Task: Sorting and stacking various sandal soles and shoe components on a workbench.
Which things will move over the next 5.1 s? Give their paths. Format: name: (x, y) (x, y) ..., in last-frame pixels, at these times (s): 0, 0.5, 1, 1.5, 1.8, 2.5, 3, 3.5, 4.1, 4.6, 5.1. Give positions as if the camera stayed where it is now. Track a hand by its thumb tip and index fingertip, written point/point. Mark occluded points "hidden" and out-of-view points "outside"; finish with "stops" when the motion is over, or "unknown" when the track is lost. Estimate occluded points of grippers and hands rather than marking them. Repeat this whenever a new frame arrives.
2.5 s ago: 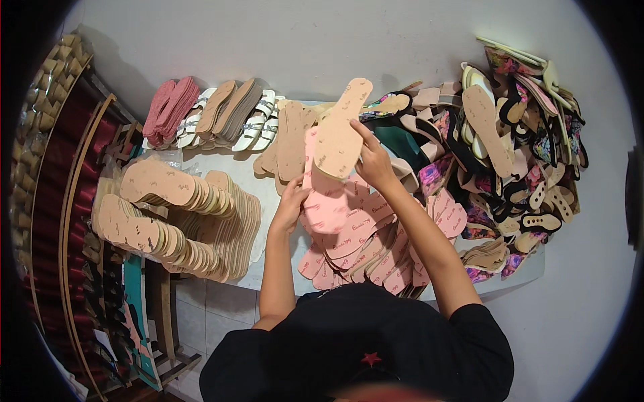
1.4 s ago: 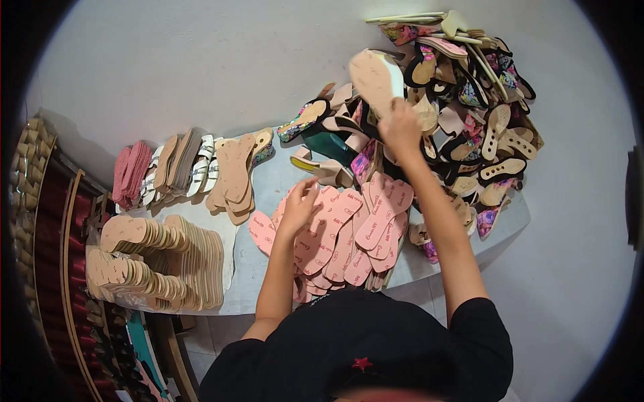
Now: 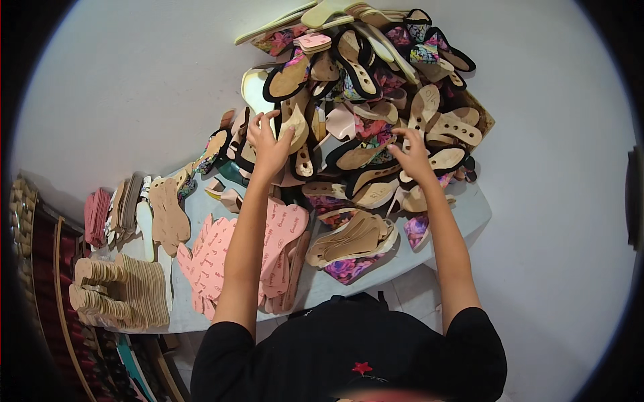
stack of pink printed insoles: (313, 42) (313, 44) (296, 51) (283, 34) (265, 93) (223, 243) (228, 253) stops
tan sole with cream underside: (327, 13) (327, 13) (342, 4) (336, 1) outside (190, 180) (173, 269) (170, 245) (169, 199) stops
tan sole with cream underside: hidden hidden hidden hidden outside (226, 148) (223, 232) (168, 203) (167, 228) (167, 228) hidden
pair of tan and cream soles: (274, 25) (274, 25) (274, 25) (274, 25) (274, 25) (274, 25) (274, 25) (274, 25) (274, 25) (279, 36) (256, 20)
pair of tan and cream soles: (387, 50) (387, 50) (387, 50) (387, 50) (387, 50) (387, 50) (387, 50) (387, 50) (387, 50) (371, 42) (371, 39)
left hand: (293, 129)/(275, 112) (304, 44)/(305, 53) (291, 47)/(302, 46) (251, 39)/(274, 38) (245, 147)/(240, 125) (226, 255)/(218, 244) (172, 272)/(169, 266) (173, 253)/(165, 245) (194, 161)/(181, 156) (276, 56)/(267, 41) (242, 39)/(239, 39)
right hand: (390, 147)/(395, 132) (348, 46)/(351, 21) (318, 23)/(306, 20) (341, 1)/(333, 0) outside (247, 170)/(248, 156) (244, 242)/(241, 230) (183, 207)/(193, 204) (312, 108)/(311, 102) (373, 62)/(394, 44) (389, 57)/(393, 50)

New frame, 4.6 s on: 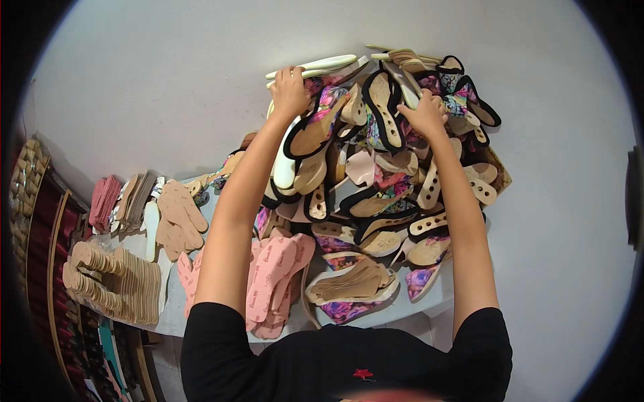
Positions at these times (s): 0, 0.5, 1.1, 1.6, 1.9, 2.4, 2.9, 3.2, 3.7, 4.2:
pair of tan and cream soles: (314, 67) (294, 44) (212, 185) (159, 219) (157, 229) hidden hidden hidden hidden hidden
pair of tan and cream soles: (404, 88) (404, 84) (364, 61) (250, 168) (211, 221) (177, 203) (162, 216) stops
small stack of tan and cream soles: (404, 58) (404, 58) (404, 58) (404, 58) (404, 58) (404, 58) (404, 58) (403, 65) (408, 58) (430, 50)
left hand: (307, 88)/(301, 70) (277, 62)/(273, 61) (203, 205)/(201, 193) (157, 215)/(157, 216) (206, 215)/(217, 212) (173, 185)/(163, 197) (271, 126)/(257, 112) (350, 100)/(339, 83) (384, 76)/(379, 54) (379, 54)/(381, 43)
right hand: (403, 109)/(427, 93) (420, 105)/(424, 98) (399, 93)/(400, 77) (278, 174)/(278, 171) (223, 225)/(226, 212) (301, 188)/(303, 171) (421, 107)/(433, 77) (421, 84)/(418, 62) (418, 75)/(420, 53) (424, 66)/(428, 48)

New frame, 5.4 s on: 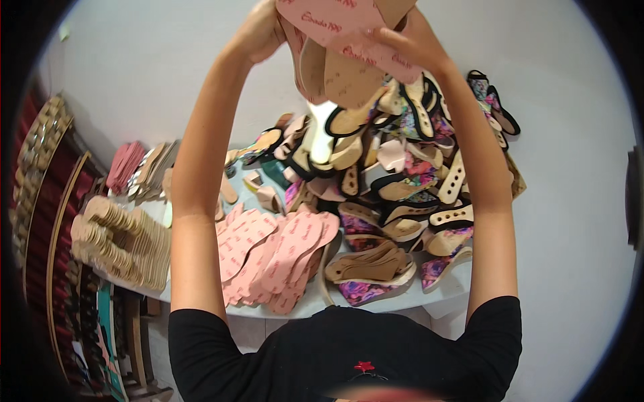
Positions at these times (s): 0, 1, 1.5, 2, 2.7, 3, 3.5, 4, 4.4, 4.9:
small stack of tan and cream soles: (352, 72) (216, 238) (211, 223) (207, 209) (250, 231) (222, 224) (183, 212) (174, 215) (193, 240) (249, 262)
pink printed insole: (347, 30) (211, 197) (254, 213) (260, 221) hidden hidden hidden hidden hidden hidden
pink printed insole: hidden hidden (202, 212) (225, 198) (258, 234) stops
single tan sole: hidden hidden (191, 214) (208, 209) (238, 244) (207, 265) stops
tan sole with cream edge: hidden hidden hidden (203, 225) (228, 228) (187, 234) (189, 187) (171, 189) stops
pink printed insole: hidden hidden hidden hidden hidden (191, 230) (190, 176) (184, 181) (206, 178) (239, 195)
left hand: outside (206, 225)/(221, 222) (204, 242)/(214, 228) (221, 228)/(228, 219) (246, 232)/(248, 220) (203, 213)/(207, 205) (178, 169)/(180, 168) (198, 199)/(201, 187) (200, 185)/(198, 174) (247, 221)/(244, 207)
right hand: (371, 32)/(367, 8) (231, 196)/(241, 184) (255, 212)/(265, 202) (224, 213)/(238, 204) (295, 227)/(322, 226) (270, 218)/(287, 215) (210, 210)/(223, 200) (208, 209)/(218, 203) (254, 232)/(249, 225) (326, 251)/(316, 247)

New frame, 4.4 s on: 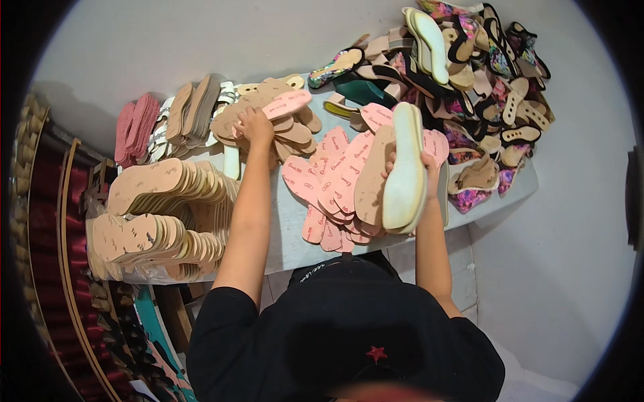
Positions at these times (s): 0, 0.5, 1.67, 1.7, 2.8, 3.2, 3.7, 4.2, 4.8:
small stack of tan and cream soles: (404, 169) (452, 180) (413, 152) (413, 152) (367, 121) (330, 168) (305, 206) (194, 267) (121, 173)
single tan sole: (373, 179) (373, 179) (324, 181) (323, 182) (286, 146) hidden hidden hidden hidden
pink printed insole: (279, 108) (392, 114) (355, 174) (355, 174) (355, 174) (355, 174) hidden hidden hidden
left hand: (266, 119)/(260, 106) (395, 142)/(370, 130) (317, 201)/(290, 185) (311, 198)/(287, 183) (252, 147)/(263, 122) (237, 206)/(259, 155) (296, 246)/(237, 200) (151, 325)/(125, 222) (110, 239)/(90, 223)
right hand: (421, 152)/(396, 147) (470, 164)/(455, 162) (424, 130)/(405, 121) (425, 129)/(406, 120) (417, 126)/(394, 114) (378, 155)/(361, 148) (357, 179)/(360, 157) (288, 237)/(256, 184) (150, 173)/(161, 149)

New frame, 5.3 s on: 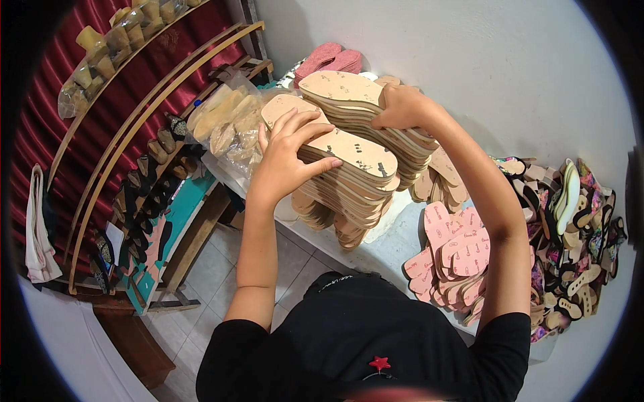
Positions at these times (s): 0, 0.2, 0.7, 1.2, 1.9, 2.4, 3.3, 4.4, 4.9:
small stack of tan and cream soles: (357, 96) (357, 98) (371, 102) stops
bunch of tan soles: hidden hidden hidden (444, 152) (453, 151) (455, 159) (469, 140) (314, 122) (315, 112)
tan square-toed soles: hidden hidden hidden hidden (413, 156) (416, 159) (438, 155) (227, 157) (231, 147)
left hand: (341, 166)/(329, 132) (341, 167)/(330, 132) (339, 165)/(326, 127) (396, 268)/(395, 250) (424, 193)/(410, 176) (429, 183)/(412, 174) (446, 162)/(451, 163) (210, 162)/(227, 114) (203, 149)/(234, 108)
right hand: (378, 128)/(398, 120) (378, 129)/(395, 117) (382, 87)/(402, 81) (434, 179)/(451, 152) (450, 179)/(465, 170) (449, 182)/(464, 180) (461, 174)/(470, 167) (341, 146)/(366, 131) (345, 144)/(377, 133)

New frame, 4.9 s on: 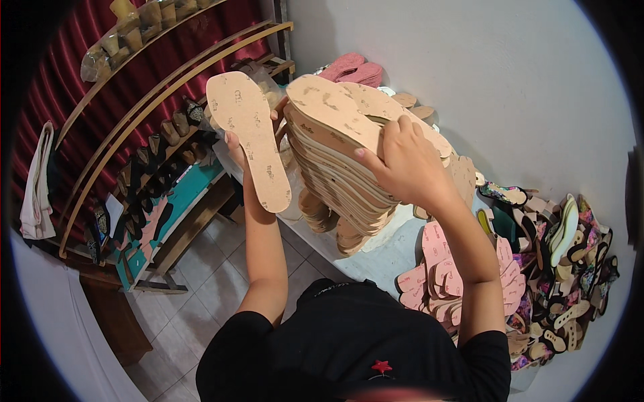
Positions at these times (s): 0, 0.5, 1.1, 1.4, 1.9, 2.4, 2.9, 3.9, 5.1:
bunch of tan soles: (337, 116) (336, 125) (351, 136) stops
tan square-toed soles: (250, 138) (253, 134) (231, 141) (251, 96) (377, 98) (372, 99) (382, 116) stops
tan sole with dark markings: hidden hidden hidden hidden hidden hidden (463, 194) (439, 173) (447, 191)
left hand: (224, 133)/(259, 100) (226, 129)/(266, 100) (205, 142)/(231, 105) (276, 129)/(299, 77) (347, 139)/(342, 133) (346, 142)/(340, 140) (372, 158)/(364, 145) (450, 229)/(449, 223) (442, 200)/(439, 194)
right hand: (362, 150)/(392, 144) (362, 162)/(391, 150) (336, 170)/(370, 121) (327, 168)/(335, 108) (409, 120)/(411, 101) (395, 124)/(401, 99) (410, 142)/(415, 114) (437, 188)/(454, 177) (443, 218)/(457, 212)

